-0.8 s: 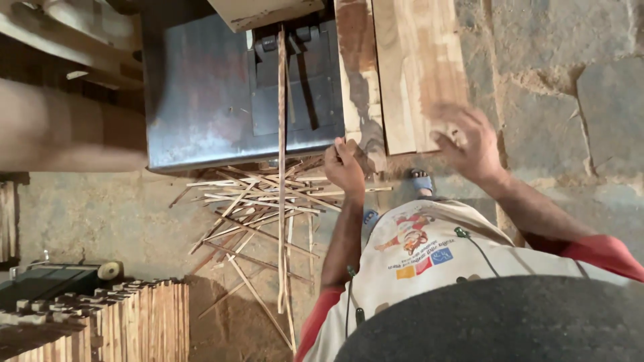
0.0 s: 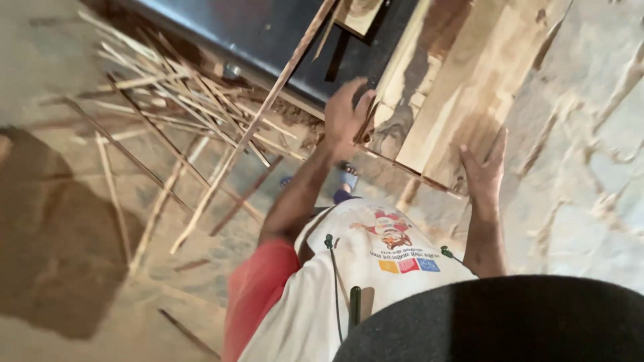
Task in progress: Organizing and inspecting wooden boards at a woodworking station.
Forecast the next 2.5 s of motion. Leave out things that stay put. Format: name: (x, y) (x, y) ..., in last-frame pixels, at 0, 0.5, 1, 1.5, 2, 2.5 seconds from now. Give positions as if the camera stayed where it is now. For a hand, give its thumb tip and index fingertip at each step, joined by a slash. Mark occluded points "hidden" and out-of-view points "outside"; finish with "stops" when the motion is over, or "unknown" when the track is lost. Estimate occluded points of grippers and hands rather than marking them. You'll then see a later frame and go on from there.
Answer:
long pale wooden board: (360, 14) (360, 14) (360, 14) (360, 14) (314, 133) (319, 133)
long thin wood strip: (262, 116) (269, 134) hidden hidden hidden hidden
thin reddish-brown wood offcut: hidden (344, 21) (313, 50) (293, 114) (280, 116) (280, 116)
left hand: (371, 95)/(367, 81) (334, 46)/(314, 30) (303, 84)/(295, 68) (287, 98)/(280, 100) (296, 182)/(296, 181) (258, 239)/(262, 233)
right hand: (462, 148)/(501, 129) (489, 138)/(525, 118) (483, 139)/(520, 121) (482, 141)/(520, 120) (465, 135)/(509, 109) (330, 148)/(321, 143)

